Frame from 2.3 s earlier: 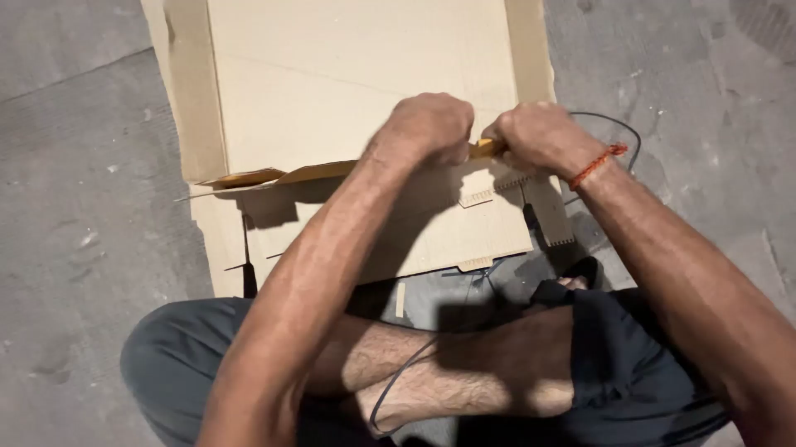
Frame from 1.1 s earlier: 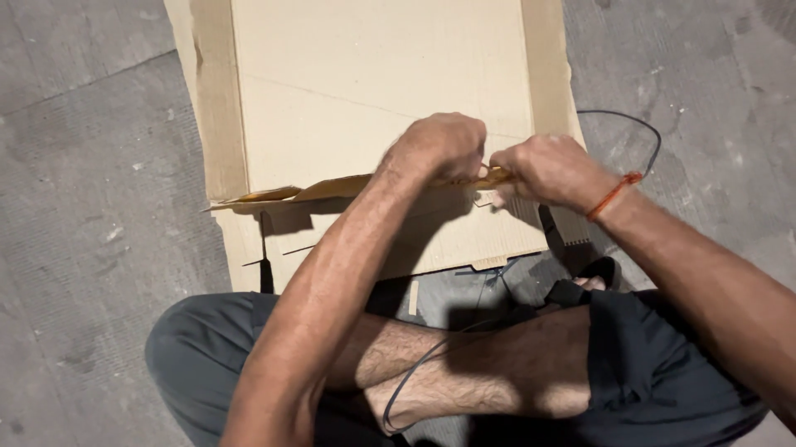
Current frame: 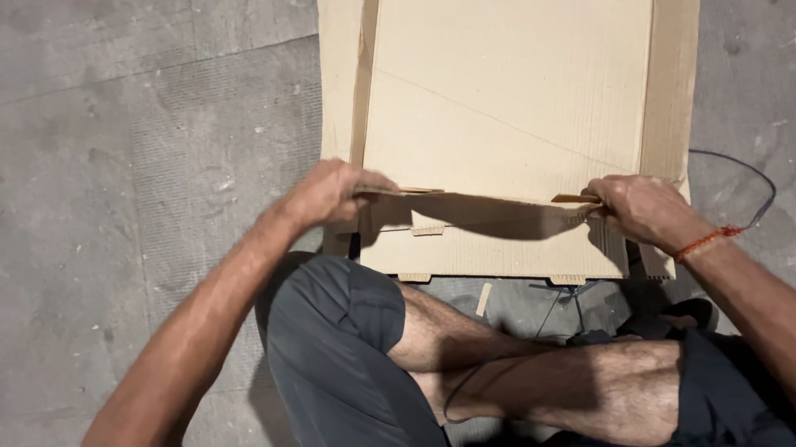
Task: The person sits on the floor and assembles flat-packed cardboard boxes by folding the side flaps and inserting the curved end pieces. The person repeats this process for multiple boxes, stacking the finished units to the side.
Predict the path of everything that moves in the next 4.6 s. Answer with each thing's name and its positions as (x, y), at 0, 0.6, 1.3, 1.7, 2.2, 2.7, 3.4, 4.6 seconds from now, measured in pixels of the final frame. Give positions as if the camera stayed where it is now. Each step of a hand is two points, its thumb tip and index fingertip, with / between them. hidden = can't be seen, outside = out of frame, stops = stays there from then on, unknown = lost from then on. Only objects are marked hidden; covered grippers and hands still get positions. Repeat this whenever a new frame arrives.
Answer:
orange and tan cardboard box tray: (510, 87) (505, 91) (511, 86) (510, 83) (521, 82) (526, 86) (520, 90) (527, 86)
left hand: (369, 203)/(398, 187) (393, 180)/(381, 174) (388, 211)/(391, 187) (388, 181)/(390, 181) (384, 196)/(390, 190) (402, 193)/(404, 178) (420, 206)/(407, 192) (376, 221)/(377, 191)
right hand: (599, 212)/(602, 204) (595, 213)/(596, 205) (599, 213)/(601, 203) (609, 209)/(615, 205) (617, 210)/(618, 206) (619, 214)/(624, 202) (621, 214)/(628, 204) (638, 205)/(635, 204)

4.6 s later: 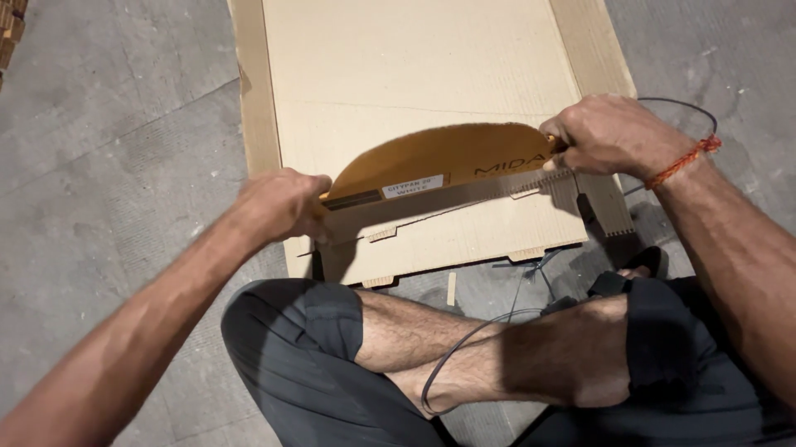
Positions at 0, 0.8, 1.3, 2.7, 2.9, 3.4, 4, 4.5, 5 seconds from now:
orange and tan cardboard box tray: (419, 75) (420, 74) (421, 73) (411, 57) (404, 48) (325, 36) (375, 39) (425, 14) (420, 55)
left hand: (320, 236)/(316, 207) (340, 204)/(329, 193) (345, 206)/(321, 212) (328, 218)/(332, 212) (339, 221)/(339, 210) (598, 17)/outside (427, 153)/(429, 147) (314, 125)/(293, 107) (288, 190)/(299, 177)
right hand: (561, 156)/(561, 155) (562, 156)/(552, 142) (566, 153)/(556, 141) (546, 171)/(543, 164) (546, 176)/(540, 168) outside (540, 124)/(552, 118) (582, 111)/(614, 91) (610, 130)/(592, 114)

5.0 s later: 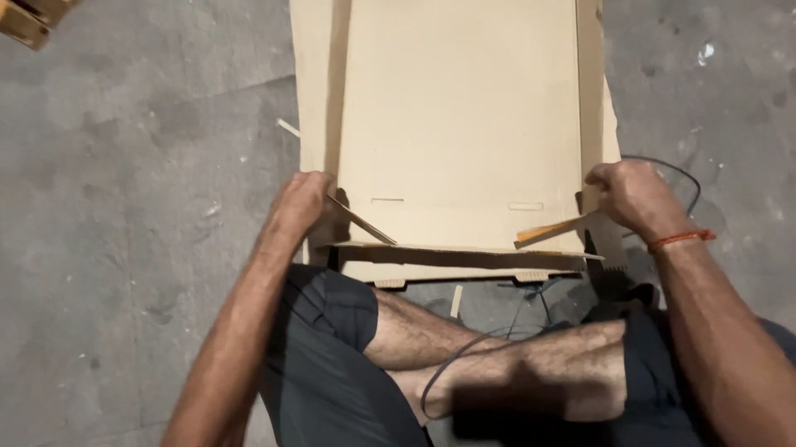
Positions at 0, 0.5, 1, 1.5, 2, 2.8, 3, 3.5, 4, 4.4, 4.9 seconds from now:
orange and tan cardboard box tray: (463, 99) (450, 113) (443, 106) (441, 105) (441, 107) (437, 105) (434, 105) (447, 103) (450, 104) (439, 107) (438, 102)
left hand: (320, 190)/(331, 180) (335, 208)/(341, 204) (354, 205)/(355, 205) (365, 204)/(363, 206) (379, 249)/(356, 227) (379, 207)/(359, 197) (378, 212)/(362, 198) (387, 186)/(382, 179) (465, 212)/(468, 210) (466, 211)/(467, 208) (528, 228)/(528, 215)
right hand: (605, 191)/(592, 176) (582, 209)/(572, 203) (558, 200)/(556, 198) (548, 216)/(564, 209) (564, 231)/(580, 234) (514, 192)/(539, 161) (478, 238)/(494, 190) (494, 224)/(516, 204) (508, 234)/(509, 200) (553, 217)/(552, 205) (560, 228)/(553, 211)

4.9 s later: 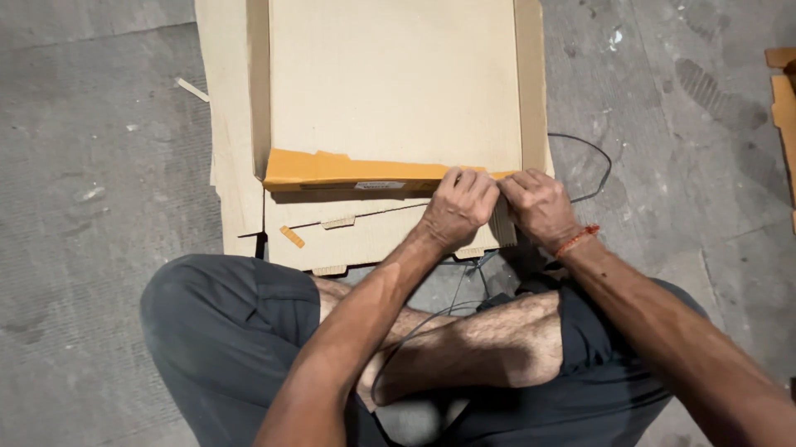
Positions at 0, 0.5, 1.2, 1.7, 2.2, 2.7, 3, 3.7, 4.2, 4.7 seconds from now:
orange and tan cardboard box tray: (396, 62) (391, 76) (390, 57) (394, 54) (396, 46) (402, 61) (406, 58) (397, 50) (428, 59) (420, 68)
left hand: (485, 203)/(486, 190) (476, 197)/(481, 193) (479, 191)/(478, 194) (482, 191)/(474, 193) (475, 198)/(474, 194) (474, 208)/(469, 204) (474, 202)/(470, 199) (484, 175)/(477, 181) (390, 196)/(394, 174) (378, 177)/(379, 182)
right hand: (511, 203)/(505, 187) (510, 202)/(508, 193) (498, 203)/(502, 198) (500, 202)/(507, 198) (500, 205)/(499, 196) (503, 207)/(502, 202) (510, 201)/(503, 197) (516, 189)/(503, 181) (528, 190)/(507, 179) (434, 207)/(431, 181)

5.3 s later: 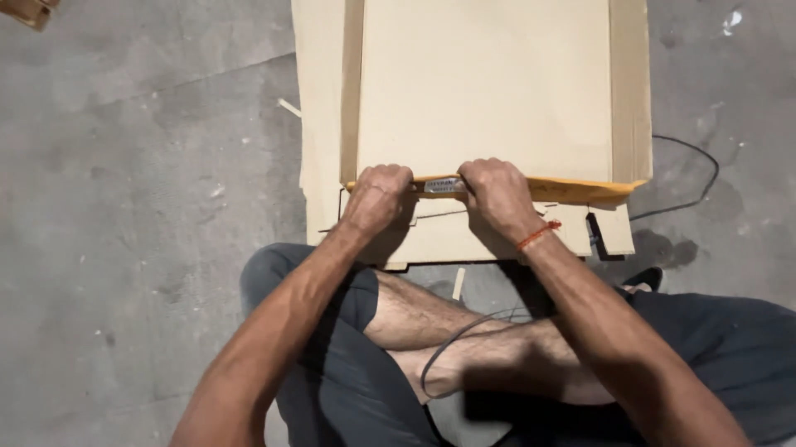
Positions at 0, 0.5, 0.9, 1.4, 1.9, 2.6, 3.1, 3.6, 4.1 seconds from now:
orange and tan cardboard box tray: (485, 68) (509, 70) (506, 75) (519, 78) (517, 79) (505, 79) (500, 73) (512, 45) (492, 34)
left hand: (402, 187)/(402, 185) (410, 198)/(414, 194) (381, 196)/(395, 190) (400, 207)/(402, 196) (396, 210)/(394, 199) (419, 221)/(416, 220) (403, 195)/(400, 190) (456, 196)/(446, 175) (461, 201)/(456, 183)
right hand: (462, 186)/(467, 184) (441, 205)/(438, 195) (447, 197)/(444, 191) (462, 184)/(456, 188) (456, 182)/(456, 191) (430, 192)/(440, 192) (444, 184)/(442, 181) (554, 180)/(633, 164) (563, 177)/(560, 181)

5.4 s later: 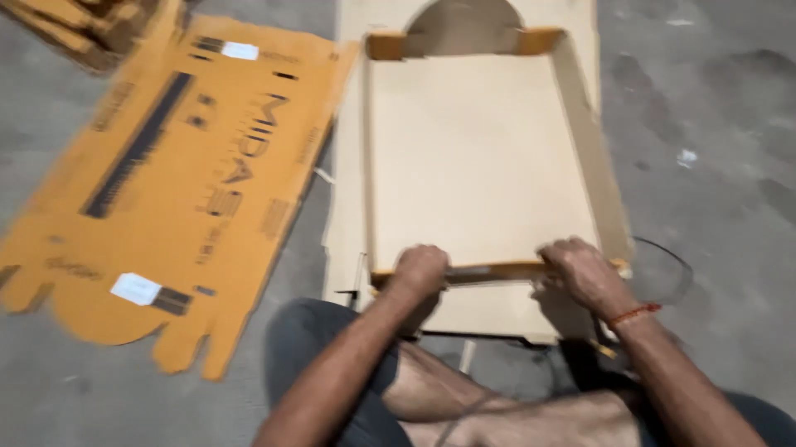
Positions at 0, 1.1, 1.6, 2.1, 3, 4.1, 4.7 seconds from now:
orange and tan cardboard box tray: (479, 155) (498, 170) (515, 192) (531, 212) (503, 175) (513, 197) (525, 195)
left hand: (442, 283)/(436, 273) (383, 220)/(377, 228) (513, 307)/(509, 305) (390, 242)/(367, 251) (345, 248)/(347, 220) (386, 258)/(391, 256) (387, 264)/(390, 259)
right hand: (544, 282)/(544, 256) (551, 289)/(548, 282) unknown

